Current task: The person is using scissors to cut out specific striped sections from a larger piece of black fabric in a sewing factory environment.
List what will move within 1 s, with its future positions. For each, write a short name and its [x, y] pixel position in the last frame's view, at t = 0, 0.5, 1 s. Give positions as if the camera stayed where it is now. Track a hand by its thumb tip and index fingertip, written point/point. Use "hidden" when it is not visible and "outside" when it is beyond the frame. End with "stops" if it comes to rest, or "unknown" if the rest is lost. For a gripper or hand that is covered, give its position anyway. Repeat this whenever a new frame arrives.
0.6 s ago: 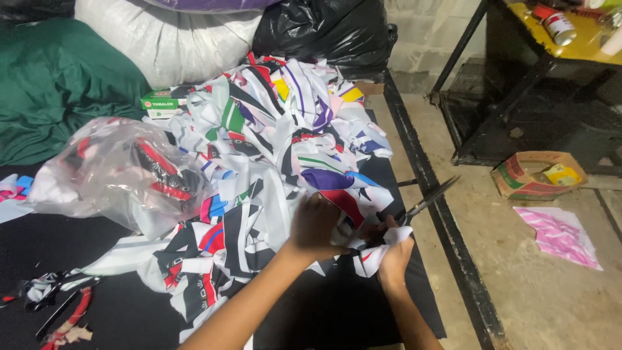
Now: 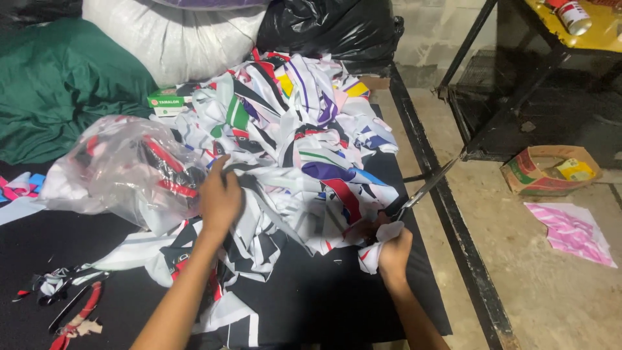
large metal scissors: [421, 192] [406, 188] [395, 184]
bunch of white fabric scraps with black, red and purple stripes: [318, 202] [329, 183] [327, 177]
left hand: [234, 179]/[229, 157] [343, 209]/[332, 183] [330, 219]/[328, 185]
right hand: [382, 220]/[371, 236] [372, 215]/[358, 234] [361, 217]/[353, 243]

